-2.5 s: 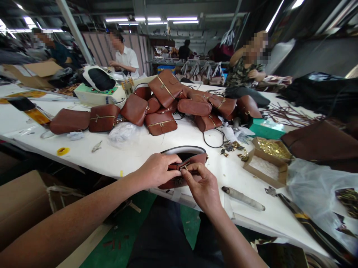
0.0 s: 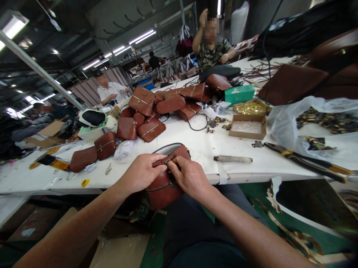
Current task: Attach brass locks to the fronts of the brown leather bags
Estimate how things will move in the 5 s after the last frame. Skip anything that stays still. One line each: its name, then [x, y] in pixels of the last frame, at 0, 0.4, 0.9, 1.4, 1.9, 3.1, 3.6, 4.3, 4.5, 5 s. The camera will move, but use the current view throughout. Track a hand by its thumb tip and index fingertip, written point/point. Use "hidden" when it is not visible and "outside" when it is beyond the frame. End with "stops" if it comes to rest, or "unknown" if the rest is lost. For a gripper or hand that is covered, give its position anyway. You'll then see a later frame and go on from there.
brown leather bag: [167, 181] [169, 183] [176, 180] [164, 155] [179, 169] [185, 173] [185, 177] [185, 177] stops
small metal backing plate: hidden hidden hidden hidden hidden hidden hidden [253, 147] [254, 148] [211, 165]
left hand: [166, 167]/[174, 160] [166, 166]/[171, 158] [168, 166]/[173, 157] [164, 167]/[168, 165] [191, 203]/[199, 192] [195, 189]/[202, 178] [194, 191]/[203, 181] [193, 190]/[201, 181] [192, 189]/[200, 182] [192, 190]/[199, 183]
right hand: [169, 163]/[173, 169] [170, 162]/[172, 169] [171, 161]/[175, 169] [172, 162]/[175, 166] [198, 177]/[200, 179] [206, 176]/[211, 180] [250, 151]/[249, 150] [255, 150]/[251, 147] [254, 151]/[252, 149] [214, 159]/[215, 162]

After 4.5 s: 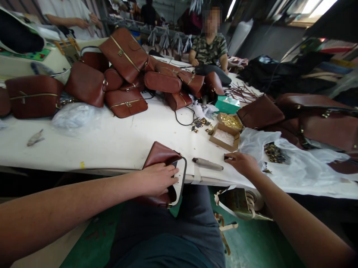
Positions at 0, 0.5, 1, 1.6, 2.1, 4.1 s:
small metal backing plate: [227, 157] [195, 168] [177, 171] [177, 176] [176, 176] [179, 179]
grey tape-wrapped hand tool: [208, 164] [208, 164] [208, 164] [202, 161] [189, 162] [187, 199]
right hand: [226, 160]/[224, 157] [201, 163]/[199, 165] [181, 173]/[178, 175] [197, 162]/[198, 157] [196, 140]/[191, 151] [181, 191]/[182, 195]

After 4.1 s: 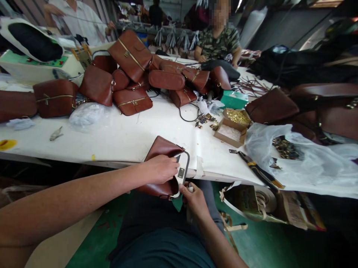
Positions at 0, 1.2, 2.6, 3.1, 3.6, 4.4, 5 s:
brown leather bag: [163, 165] [196, 199] [195, 195] [194, 193] [197, 196] [200, 199] [175, 201]
small metal backing plate: [181, 172] [176, 176] hidden hidden [179, 175] [180, 179] [177, 189]
grey tape-wrapped hand tool: [190, 192] [186, 164] hidden hidden hidden hidden [210, 154]
left hand: [175, 176]/[174, 176] [182, 177]/[180, 185] [183, 173]/[178, 183] [185, 172]/[184, 180] [192, 177]/[186, 177] [191, 182]/[186, 184] [177, 187]/[169, 189]
right hand: [182, 182]/[185, 187] [183, 150]/[185, 157] [179, 151]/[180, 164] [193, 150]/[190, 163] [195, 149]/[192, 162] [199, 143]/[199, 156] [234, 166]/[229, 170]

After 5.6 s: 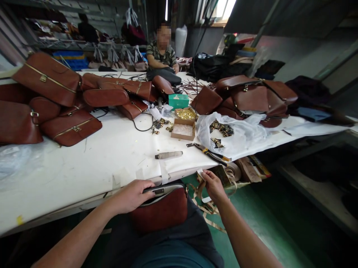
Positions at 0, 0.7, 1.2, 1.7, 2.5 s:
brown leather bag: [160, 210] [157, 210] [150, 214] [152, 215] [162, 218]
strip of white-backed tape: [200, 174] [173, 182] [196, 194] [200, 195] [211, 193]
left hand: [155, 194]/[156, 197] [152, 196]/[163, 187] [147, 196]/[162, 187] [158, 193]/[158, 189] [160, 193]/[159, 195]
right hand: [202, 173]/[202, 174] [170, 183]/[176, 187] [158, 192]/[163, 195] [162, 192]/[165, 196] [161, 219]/[164, 224]

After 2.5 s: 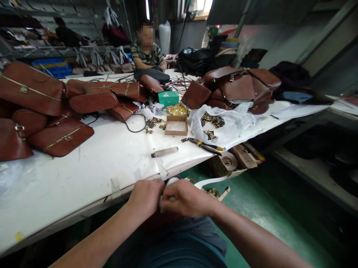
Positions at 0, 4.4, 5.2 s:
brown leather bag: [163, 212] [132, 94] [132, 94]
brown leather bag: hidden [82, 176] [93, 165]
strip of white-backed tape: [206, 182] hidden [191, 168]
left hand: [159, 189]/[158, 192] [84, 179]/[74, 175] [122, 194]/[125, 191]
right hand: [160, 213]/[165, 216] [78, 158]/[79, 154] [151, 126]/[150, 124]

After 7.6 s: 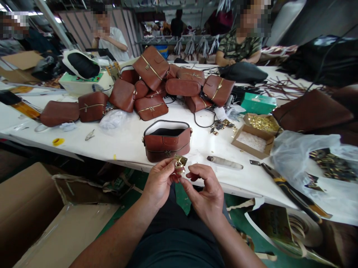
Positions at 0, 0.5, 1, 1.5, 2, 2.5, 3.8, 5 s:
brass lock: [180, 163] [184, 161] [183, 159] [185, 159] [173, 146] [172, 145] [175, 143] [172, 145]
left hand: [178, 161]/[180, 160] [181, 162]/[181, 161] [182, 162]/[182, 160] [180, 165]/[187, 160] [162, 142]/[170, 133] [164, 143]/[173, 139] [162, 139]/[173, 137] [162, 143]/[175, 142]
right hand: [183, 179]/[189, 170] [193, 167]/[189, 165] [194, 171]/[190, 168] [184, 161]/[188, 164] [173, 149]/[175, 152] [174, 147]/[176, 150] [175, 144]/[179, 147] [174, 146]/[176, 150]

